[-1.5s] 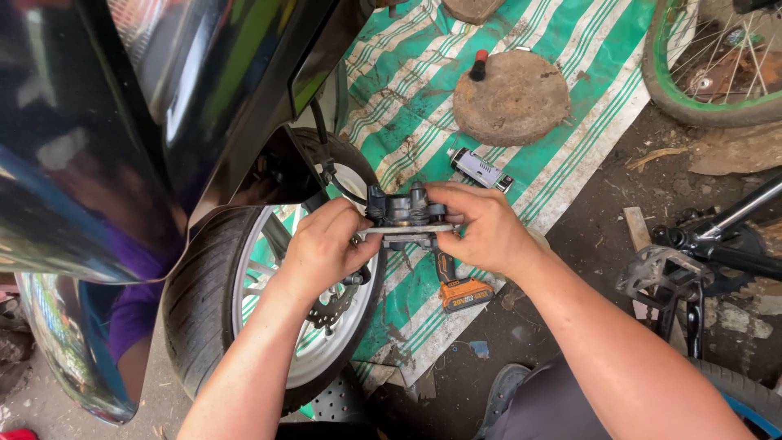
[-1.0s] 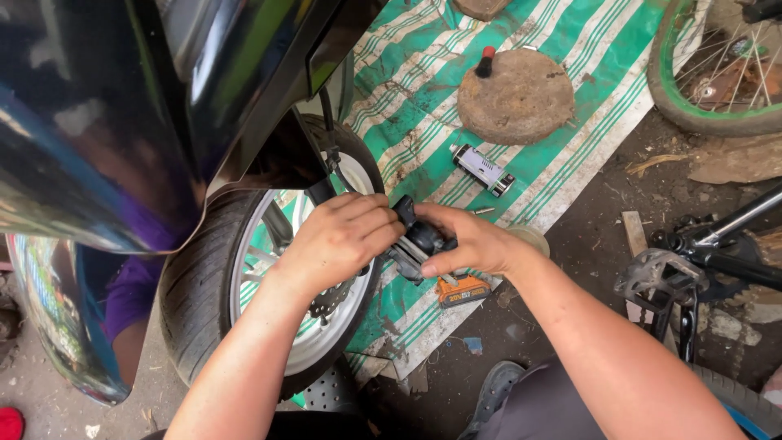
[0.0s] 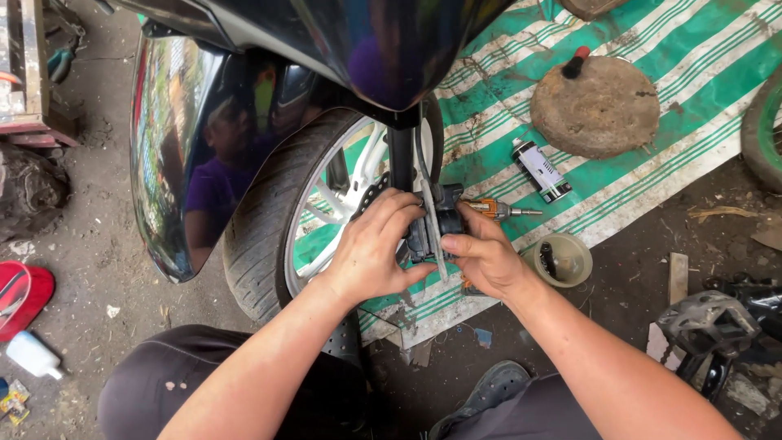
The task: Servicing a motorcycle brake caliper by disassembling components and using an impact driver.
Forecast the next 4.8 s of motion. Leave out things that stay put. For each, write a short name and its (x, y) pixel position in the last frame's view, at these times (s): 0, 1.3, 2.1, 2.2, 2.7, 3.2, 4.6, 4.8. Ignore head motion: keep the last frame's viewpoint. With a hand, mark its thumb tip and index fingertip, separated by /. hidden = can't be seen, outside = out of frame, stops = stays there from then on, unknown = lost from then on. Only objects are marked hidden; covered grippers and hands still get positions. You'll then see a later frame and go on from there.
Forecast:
black brake caliper with metal bracket: (435, 225) (470, 233) (446, 173) (442, 174) (440, 179) stops
left hand: (438, 265)/(424, 211) (421, 347)/(422, 304) (380, 360)/(386, 316) (385, 357)/(391, 313) (392, 350)/(397, 309) (395, 347)/(398, 308) stops
right hand: (437, 244)/(429, 209) (483, 215)/(453, 212) (445, 183)/(460, 159) (441, 183)/(456, 160) (433, 187)/(449, 163) (432, 187)/(448, 161) (431, 189)/(449, 167) (433, 182)/(446, 163)

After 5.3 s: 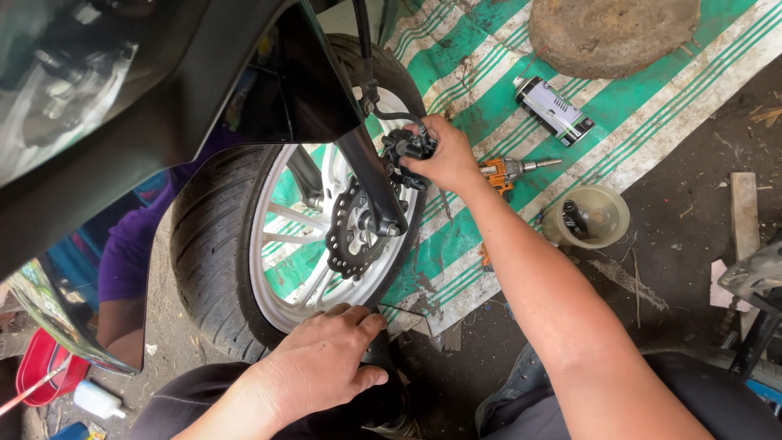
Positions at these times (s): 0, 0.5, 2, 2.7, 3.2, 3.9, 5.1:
black brake caliper with metal bracket: (408, 152) (408, 154) (405, 156) (412, 159) (455, 185) (413, 244) (400, 250)
left hand: (376, 374)/(375, 324) (376, 376)/(375, 324) (401, 347)/(401, 292) (385, 362)/(387, 316) (403, 313)/(387, 268) (407, 298)/(372, 254) (391, 300)/(365, 256)
right hand: (405, 164)/(417, 131) (404, 168)/(415, 133) (405, 171)/(413, 137) (411, 170)/(416, 137) (453, 152)/(446, 156) (416, 190)/(398, 197) (402, 210)/(393, 199)

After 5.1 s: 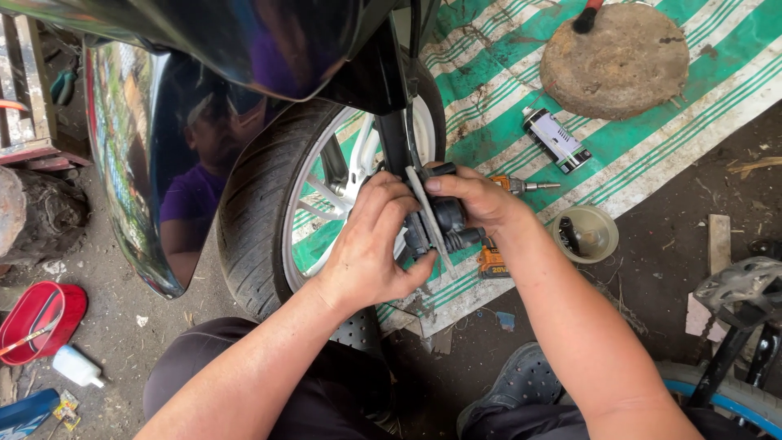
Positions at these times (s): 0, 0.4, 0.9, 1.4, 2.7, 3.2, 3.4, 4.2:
black brake caliper with metal bracket: (435, 218) (464, 183) (440, 156) (439, 159) (439, 159) (449, 148) (459, 143) hidden
left hand: (430, 249)/(421, 200) (436, 256)/(425, 197) (426, 250)/(417, 204) (423, 249)/(417, 209) (418, 297)/(419, 262) (323, 426)/(349, 393) (302, 431)/(304, 372) (279, 334)/(264, 292)
right hand: (435, 191)/(425, 184) (459, 178)/(479, 150) (437, 166)/(459, 135) (434, 168)/(454, 137) (437, 171)/(441, 140) (440, 160)/(444, 121) (451, 154)/(451, 121) (464, 139)/(462, 124)

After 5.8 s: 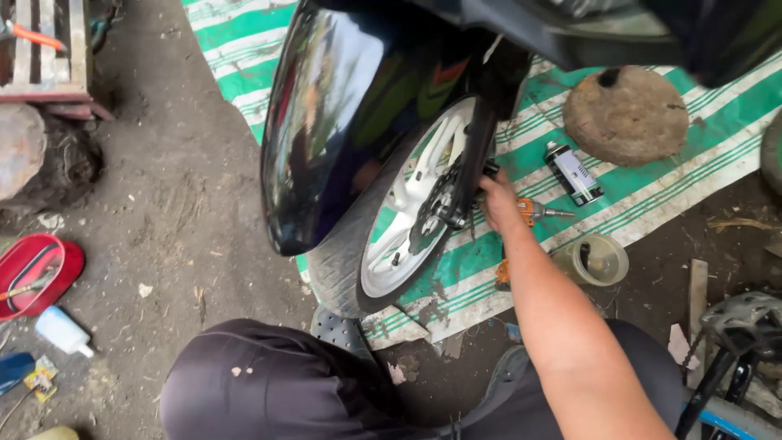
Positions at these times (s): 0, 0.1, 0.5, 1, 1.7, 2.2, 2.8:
black brake caliper with metal bracket: (487, 175) (487, 184) (481, 188) (459, 189) (445, 189) (442, 189) (438, 190)
right hand: (471, 175)/(476, 160) (472, 177)/(476, 164) (477, 185)/(485, 164) (453, 201)/(462, 178) (441, 191)/(449, 179) (438, 192)/(447, 180) (438, 197)/(447, 181)

